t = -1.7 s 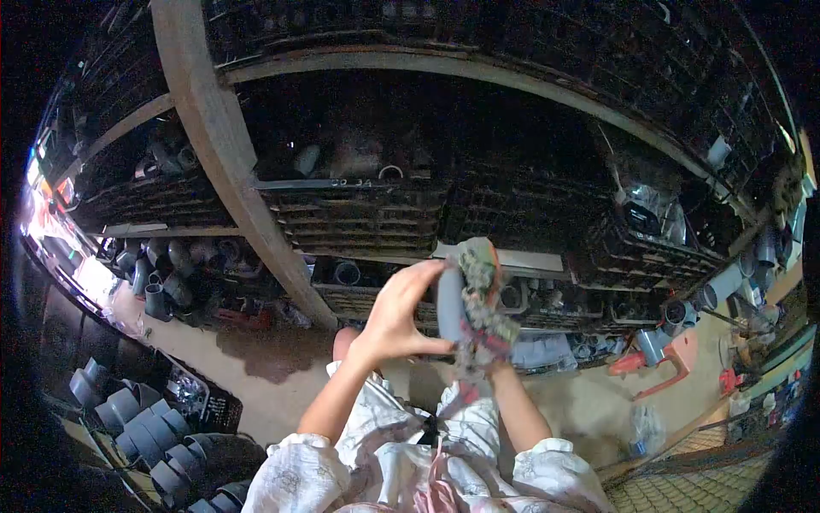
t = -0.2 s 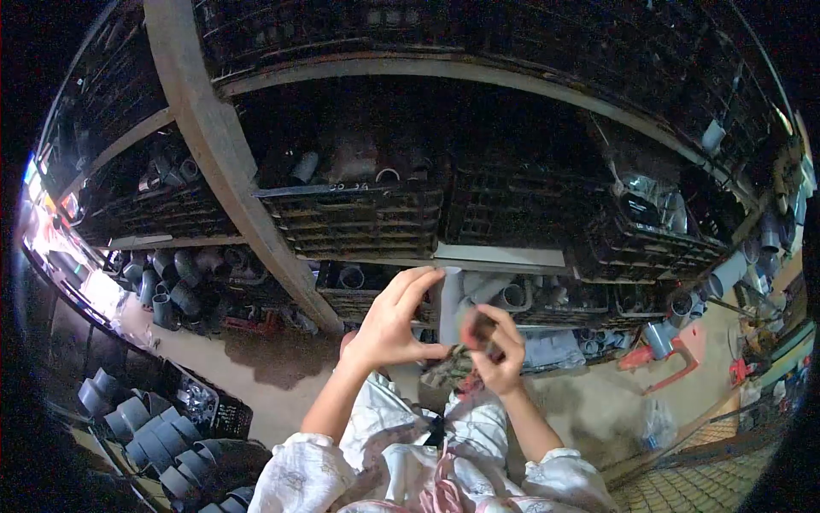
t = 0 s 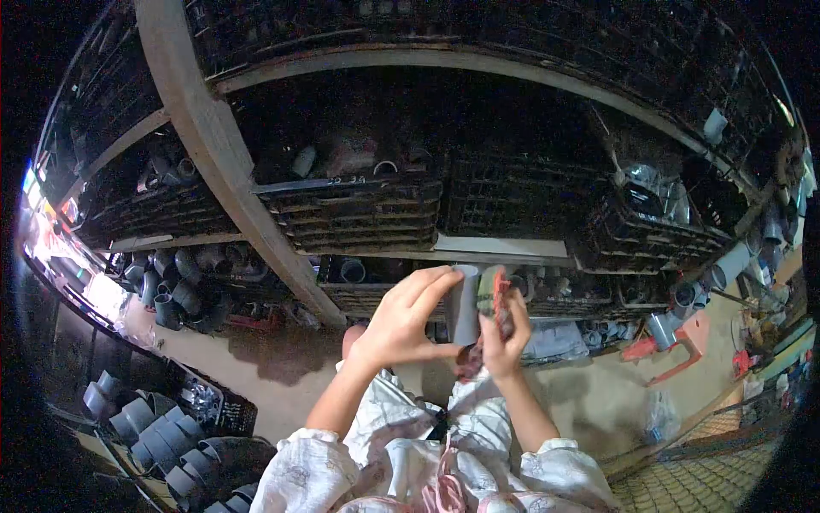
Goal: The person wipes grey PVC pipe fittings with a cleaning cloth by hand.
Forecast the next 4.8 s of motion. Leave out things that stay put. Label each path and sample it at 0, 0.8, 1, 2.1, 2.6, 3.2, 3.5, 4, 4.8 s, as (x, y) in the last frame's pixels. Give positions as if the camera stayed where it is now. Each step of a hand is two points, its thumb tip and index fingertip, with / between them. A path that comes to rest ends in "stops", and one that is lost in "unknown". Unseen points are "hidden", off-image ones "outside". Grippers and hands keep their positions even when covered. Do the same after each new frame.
grey PVC pipe coupling: (465, 305) (457, 341) (445, 336) (460, 318) (469, 312) (456, 313) (436, 296) (420, 330) (432, 252)
green and red cleaning cloth: (488, 312) (479, 317) (466, 348) (488, 329) (494, 334) (487, 350) (438, 348) (435, 363) (432, 307)
left hand: (453, 342)/(458, 274) (448, 370)/(463, 297) (437, 359)/(455, 292) (445, 365)/(456, 274) (462, 360)/(458, 268) (444, 362)/(430, 269) (412, 293)/(428, 271) (401, 293)/(432, 307) (412, 223)/(447, 242)
right hand: (486, 315)/(487, 305) (481, 342)/(481, 323) (470, 359)/(473, 343) (482, 336)/(489, 300) (501, 308)/(489, 293) (492, 336)/(485, 317) (441, 346)/(446, 330) (437, 372)/(440, 358) (439, 301)/(437, 284)

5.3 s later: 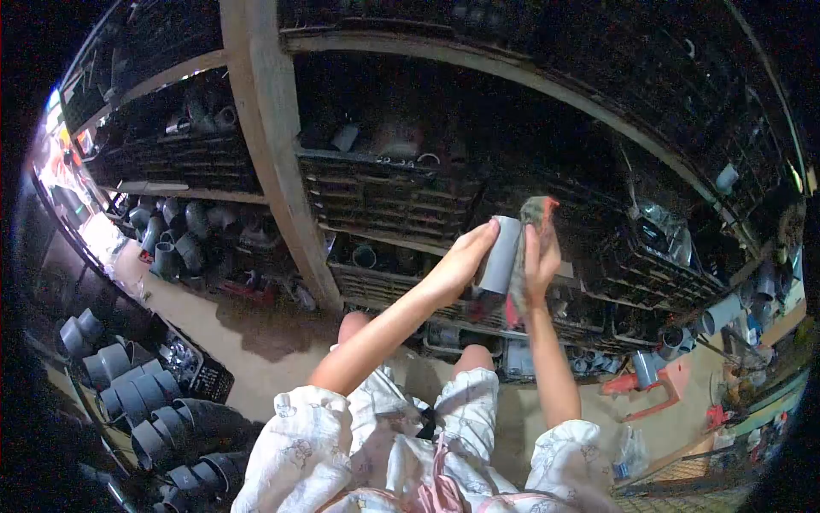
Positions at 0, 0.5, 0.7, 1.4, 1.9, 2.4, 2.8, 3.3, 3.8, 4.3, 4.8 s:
grey PVC pipe coupling: (500, 254) (486, 227) (504, 252) (458, 293) (456, 365) (433, 347) (432, 351) (465, 318) (486, 216) (512, 240) (521, 255)
green and red cleaning cloth: (527, 251) (489, 302) (526, 248) (478, 298) (475, 341) (450, 374) (446, 375) (482, 326) (501, 255) (521, 271) (551, 268)
left hand: (487, 220)/(507, 228) (495, 215)/(478, 193) (509, 254)/(502, 228) (452, 290)/(460, 292) (466, 374)/(463, 356) (438, 337)/(442, 337) (442, 345)/(443, 344) (475, 326)/(461, 309) (481, 209)/(482, 208) (509, 229)/(509, 223) (516, 255)/(517, 245)
right hand: (525, 234)/(527, 215) (504, 262)/(515, 234) (531, 231)/(531, 216) (483, 299)/(491, 274) (470, 344)/(471, 329) (451, 370)/(460, 349) (453, 368)/(462, 351) (494, 310)/(493, 293) (511, 225)/(507, 224) (542, 245)/(551, 231) (569, 236)/(559, 232)

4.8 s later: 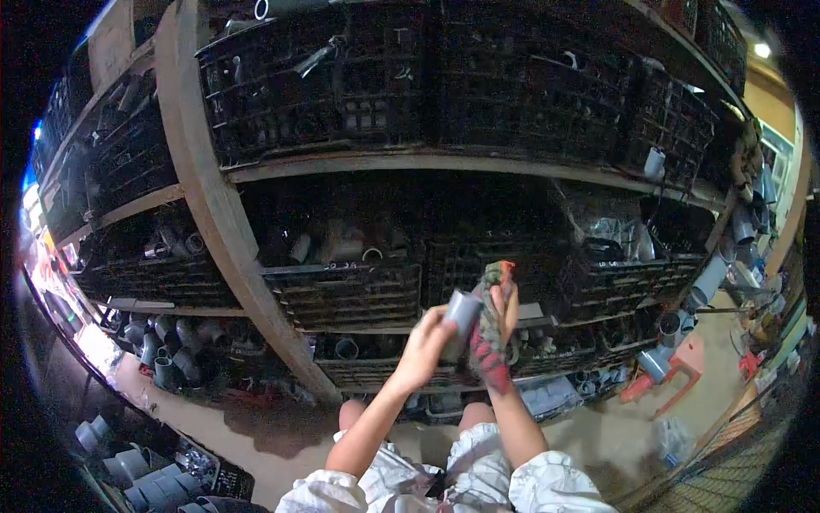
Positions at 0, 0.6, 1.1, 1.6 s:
grey PVC pipe coupling: (459, 321) (442, 321) (430, 318) (408, 292)
green and red cleaning cloth: (491, 323) (456, 351) (453, 313) (439, 321)
left hand: (452, 323)/(455, 313) (430, 303)/(449, 313) (420, 313)/(435, 304) (410, 283)/(416, 280)
right hand: (498, 291)/(490, 290) (464, 321)/(466, 312) (454, 273)/(449, 273) (445, 270)/(436, 273)

